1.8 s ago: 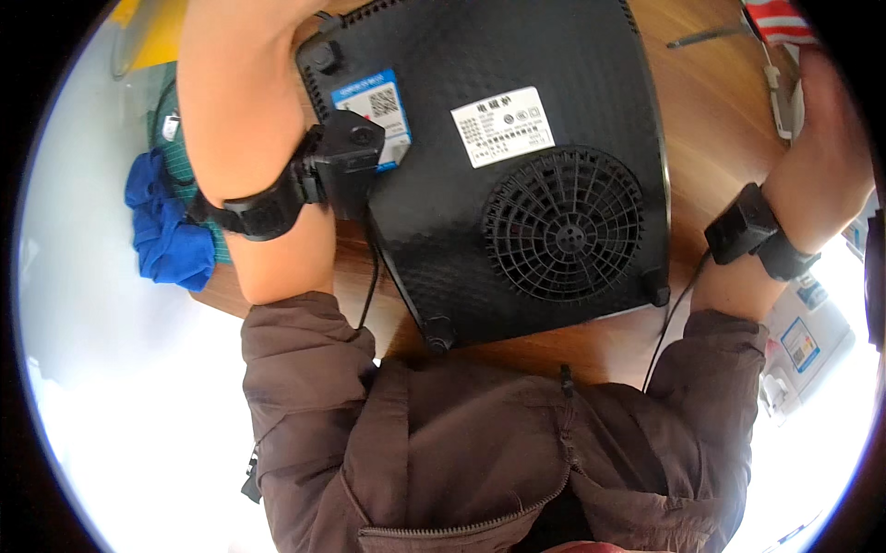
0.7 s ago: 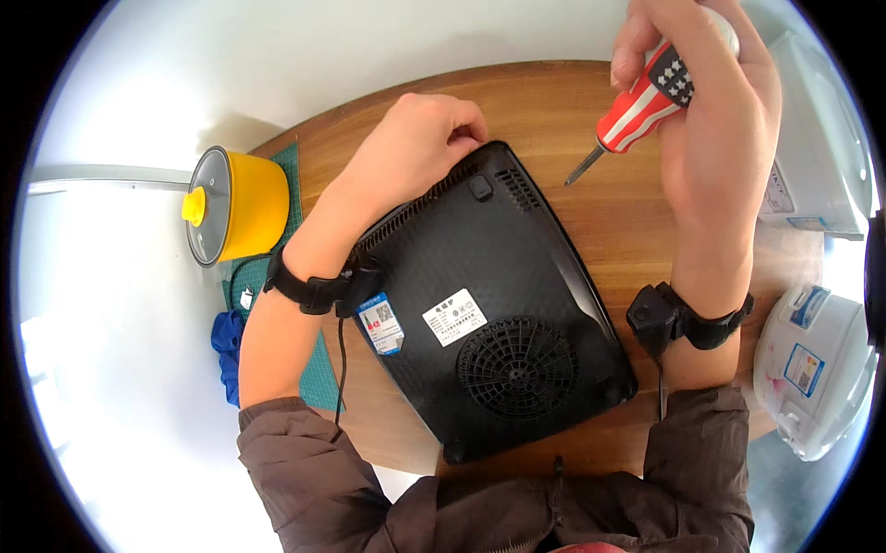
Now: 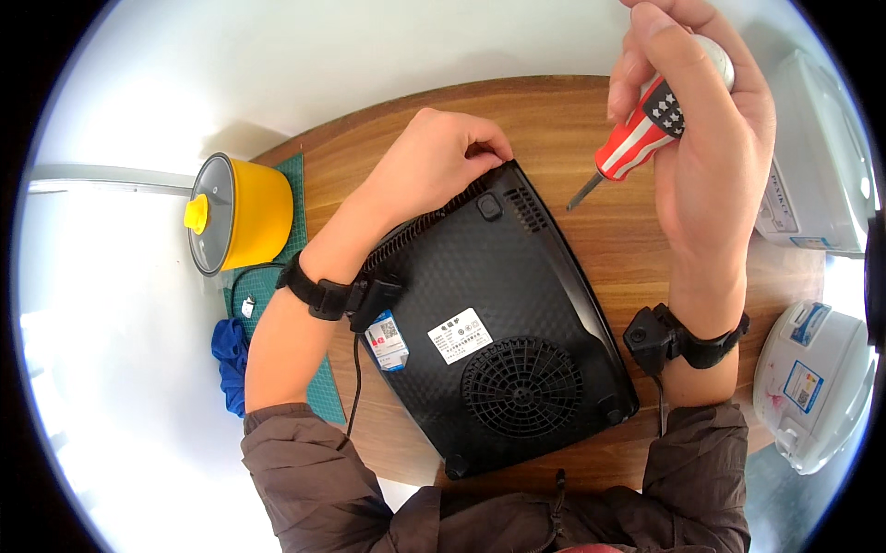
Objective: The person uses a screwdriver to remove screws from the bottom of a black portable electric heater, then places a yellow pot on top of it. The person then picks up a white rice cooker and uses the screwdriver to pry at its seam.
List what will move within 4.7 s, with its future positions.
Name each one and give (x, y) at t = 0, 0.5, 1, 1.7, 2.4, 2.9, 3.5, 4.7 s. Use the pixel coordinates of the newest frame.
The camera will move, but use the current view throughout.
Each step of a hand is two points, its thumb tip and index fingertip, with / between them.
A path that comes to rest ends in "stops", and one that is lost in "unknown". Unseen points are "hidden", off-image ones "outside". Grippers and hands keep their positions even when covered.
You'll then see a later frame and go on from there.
stars-and-stripes screwdriver: (635, 140) (630, 144) (613, 138) (537, 127) (546, 117) (534, 127) (466, 87) hidden
left hand: (493, 159)/(500, 153) (485, 162)/(499, 156) (478, 169)/(500, 160) (479, 175)/(498, 162) (482, 164)/(505, 146) (480, 167)/(504, 149) (481, 167)/(490, 160) (482, 217)/(495, 156)
right hand: outside outside/(614, 1) outside (534, 34)/(520, 24) (538, 25)/(526, 15) (526, 34)/(513, 25) (430, 100)/(399, 44) (446, 91)/(431, 25)

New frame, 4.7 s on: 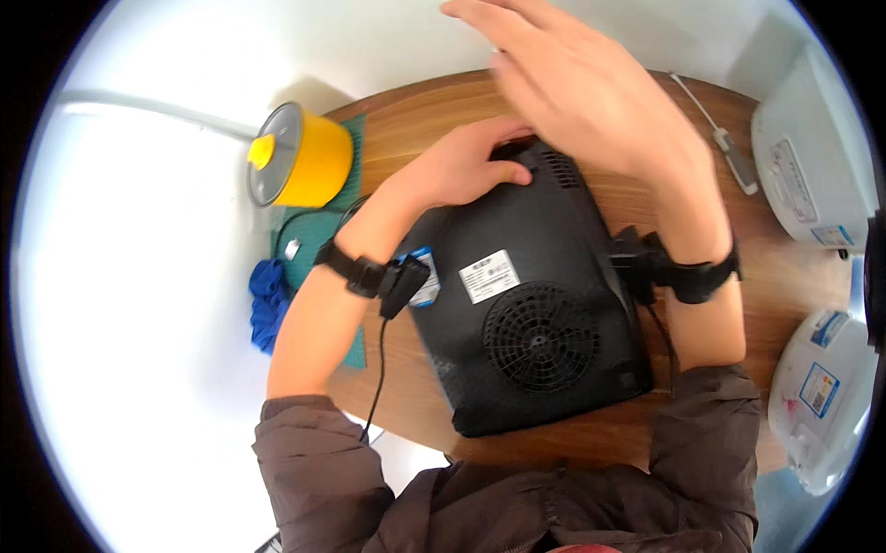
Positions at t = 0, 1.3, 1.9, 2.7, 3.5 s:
black induction cooker: (523, 283) (516, 304) (521, 304) (524, 298) (524, 296)
stars-and-stripes screwdriver: hidden (516, 78) (503, 65) (502, 59) (524, 81)
right hand: (488, 49)/(479, 4) (495, 82)/(477, 17) (485, 77)/(479, 21) (489, 61)/outside (493, 63)/(520, 23)

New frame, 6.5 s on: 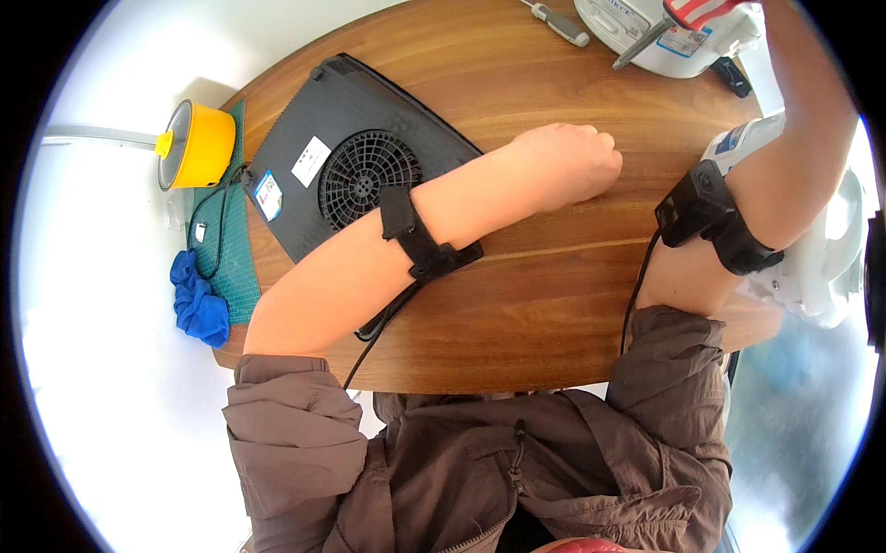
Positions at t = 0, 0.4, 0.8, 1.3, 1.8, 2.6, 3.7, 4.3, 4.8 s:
stars-and-stripes screwdriver: hidden hidden outside outside outside outside (491, 80) (485, 87) (475, 92)
small silver screw: hidden hidden (420, 65) (250, 52) (248, 41) (263, 38) hidden hidden hidden
left hand: (581, 174)/(587, 165) (572, 145)/(576, 138) (422, 47)/(425, 35) (227, 67)/(246, 52) (225, 56)/(246, 43) (240, 55)/(254, 45) (506, 173)/(496, 168) (492, 172)/(502, 155) (498, 176)/(497, 147)

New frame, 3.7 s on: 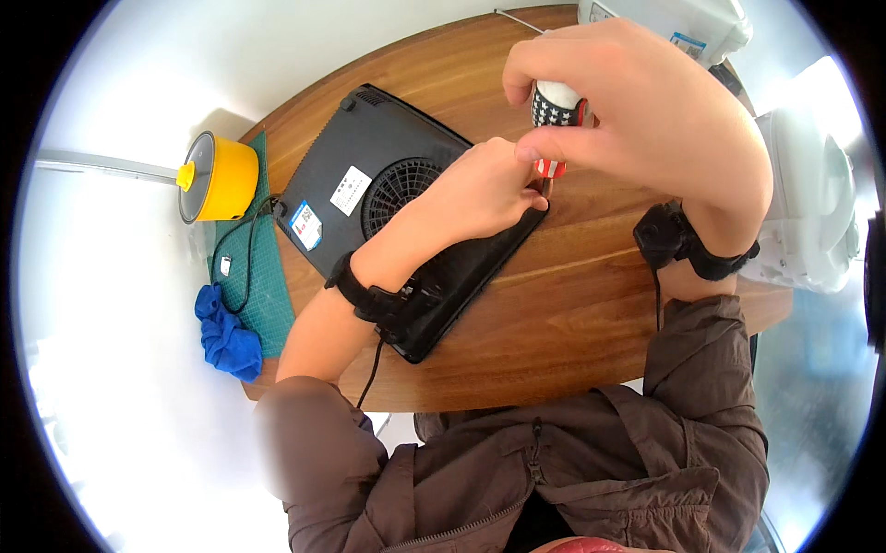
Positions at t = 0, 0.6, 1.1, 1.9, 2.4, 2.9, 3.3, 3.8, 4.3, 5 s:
stars-and-stripes screwdriver: (554, 127) (557, 136) (545, 138) (548, 150) (559, 169) (549, 173) (553, 171) (526, 166) (522, 175) (549, 179)
left hand: (541, 199)/(531, 195) (530, 199)/(537, 183) (541, 203)/(537, 177) (544, 199)/(550, 167) (567, 198)/(576, 193) (584, 176)/(563, 177) (575, 199)/(563, 172) (389, 204)/(395, 175) (365, 213)/(363, 189) (373, 212)/(373, 187)
right hand: (541, 141)/(540, 97) (551, 161)/(565, 126) (544, 161)/(566, 128) (552, 167)/(553, 120) (562, 183)/(550, 161) (575, 163)/(543, 150) (531, 122)/(582, 116) (525, 127)/(511, 109) (507, 163)/(508, 116) (553, 176)/(532, 113)

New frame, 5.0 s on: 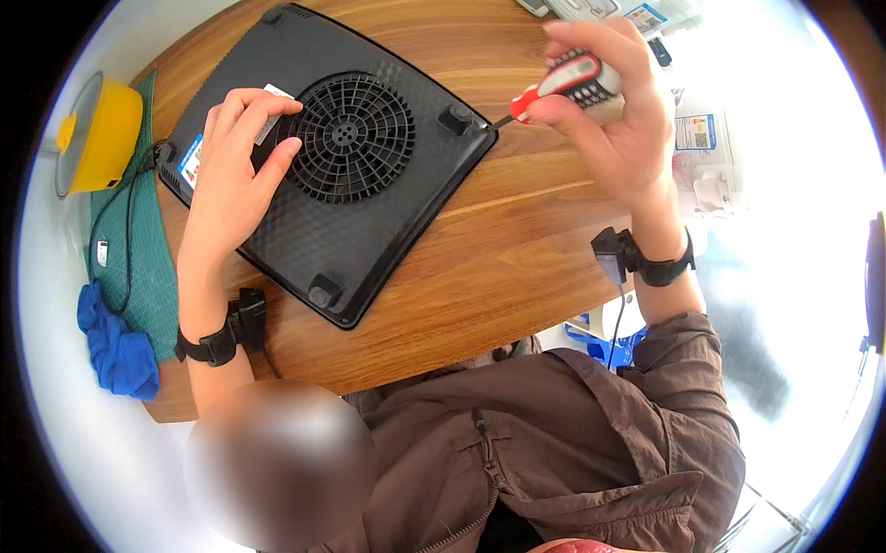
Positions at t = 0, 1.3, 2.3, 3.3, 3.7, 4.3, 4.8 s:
black induction cooker: (327, 159) (320, 159) (319, 120) (296, 92) stops
stars-and-stripes screwdriver: (554, 91) (612, 130) (534, 120) (489, 151) stops
yellow pot with glass lid: (101, 134) (101, 134) (101, 134) (101, 134) (101, 134) (99, 135) (119, 97)
left hand: (287, 144)/(291, 110) (263, 273)/(263, 180) (326, 234)/(312, 160) (286, 153)/(234, 106) (170, 144)/(148, 133) (61, 168)/(74, 156) (77, 132)/(95, 113)
right hand: (554, 90)/(553, 23) (593, 63)/(583, 35) (519, 53)/(513, 44) (450, 97)/(453, 72) (439, 108)/(448, 81) (452, 101)/(447, 77) (450, 95)/(442, 74)

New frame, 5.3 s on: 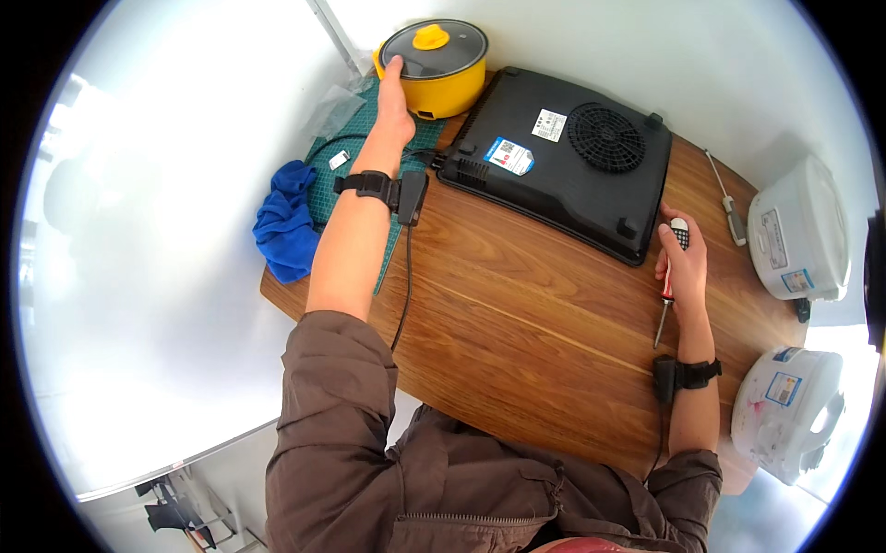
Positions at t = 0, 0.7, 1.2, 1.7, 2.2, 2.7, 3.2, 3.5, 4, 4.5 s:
stars-and-stripes screwdriver: (670, 276) (682, 278) (692, 286) (681, 282) (684, 237) (680, 239) (675, 241) stops
yellow pot with glass lid: (436, 66) (465, 43) (566, 89) (570, 99) (581, 95) stops
black power cord with plug: (413, 152) (413, 152) (413, 152) (413, 152) (413, 152) (366, 134) (367, 151) (386, 155) (400, 159) (404, 162)
left hand: (399, 53)/(403, 56) (411, 32)/(424, 45) (534, 53)/(521, 69) (509, 72)/(518, 85) (412, 170)/(422, 144) (413, 151)/(428, 138) (435, 143)/(424, 141) (460, 129)/(451, 129) (488, 100)/(476, 121) (484, 94)/(470, 121)
right hand: (664, 224)/(663, 210) (659, 224)/(660, 211) (657, 225)/(656, 213) (660, 224)/(668, 211) (685, 245)/(691, 202) (638, 245)/(636, 209) (631, 222)/(654, 196) (624, 211)/(664, 188) (629, 206)/(665, 185) (626, 216)/(657, 193)

